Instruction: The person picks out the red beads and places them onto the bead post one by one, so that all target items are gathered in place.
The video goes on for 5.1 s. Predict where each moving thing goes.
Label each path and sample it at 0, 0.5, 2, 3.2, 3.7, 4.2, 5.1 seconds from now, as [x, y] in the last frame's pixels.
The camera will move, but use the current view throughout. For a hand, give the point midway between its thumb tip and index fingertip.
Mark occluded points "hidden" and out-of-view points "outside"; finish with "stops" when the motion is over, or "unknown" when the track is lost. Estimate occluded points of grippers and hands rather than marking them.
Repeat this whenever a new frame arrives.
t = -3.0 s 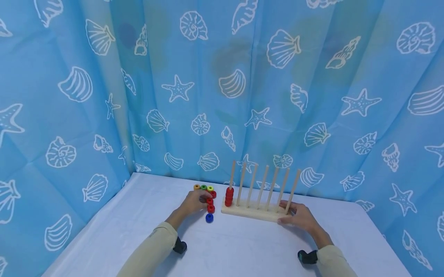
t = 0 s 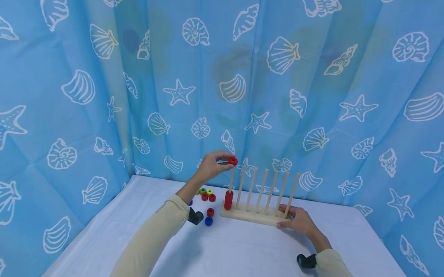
red bead: [233, 161] [234, 167] [229, 189] stops
red bead: [210, 212] [210, 212] [210, 212] [210, 212] [213, 211] [214, 200] [224, 166]
left hand: [237, 160] [237, 166] [233, 187] [213, 205] [218, 207] [219, 196] [228, 166]

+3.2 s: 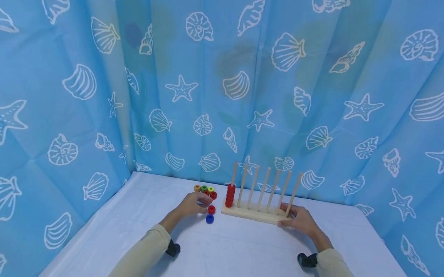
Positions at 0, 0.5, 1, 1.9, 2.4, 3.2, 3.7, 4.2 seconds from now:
red bead: [212, 209] [215, 209] [216, 198] [226, 164] [233, 158] [235, 167] [233, 181] [232, 184]
left hand: [215, 203] [219, 205] [220, 194] [230, 164] [237, 158] [240, 167] [237, 179] [237, 182]

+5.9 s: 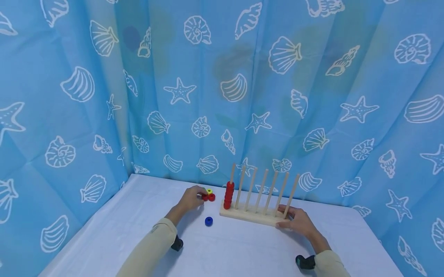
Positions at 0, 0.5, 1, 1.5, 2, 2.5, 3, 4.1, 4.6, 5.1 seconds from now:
red bead: [205, 198] [207, 201] [206, 200] [205, 196] [210, 184] [213, 168] [222, 157] [233, 160] [234, 161] [235, 163]
left hand: [210, 195] [213, 198] [214, 198] [212, 195] [217, 183] [220, 167] [227, 157] [238, 159] [239, 160] [240, 162]

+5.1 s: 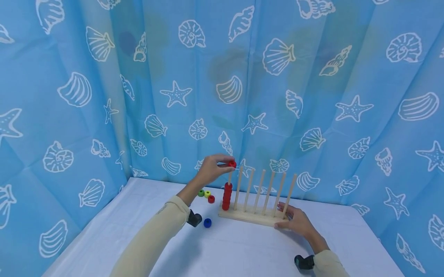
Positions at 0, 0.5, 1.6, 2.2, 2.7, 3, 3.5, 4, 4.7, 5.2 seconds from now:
red bead: [232, 164] [229, 181] stops
red bead: [211, 199] [211, 199] [211, 199] [211, 199] [211, 199] [211, 198] [213, 203] [212, 203] [216, 173] [223, 161]
left hand: [237, 163] [234, 179] [233, 179] [219, 184] [215, 192] [216, 194] [218, 200] [218, 200] [221, 172] [227, 161]

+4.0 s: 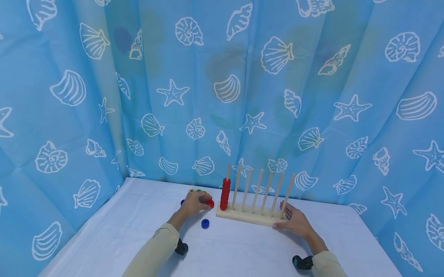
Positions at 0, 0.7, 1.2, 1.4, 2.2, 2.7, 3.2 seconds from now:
red bead: [210, 203] [214, 173] [221, 161] [225, 161] [230, 162] [228, 170] [228, 176]
left hand: [216, 200] [219, 172] [225, 161] [228, 160] [234, 161] [231, 169] [232, 175]

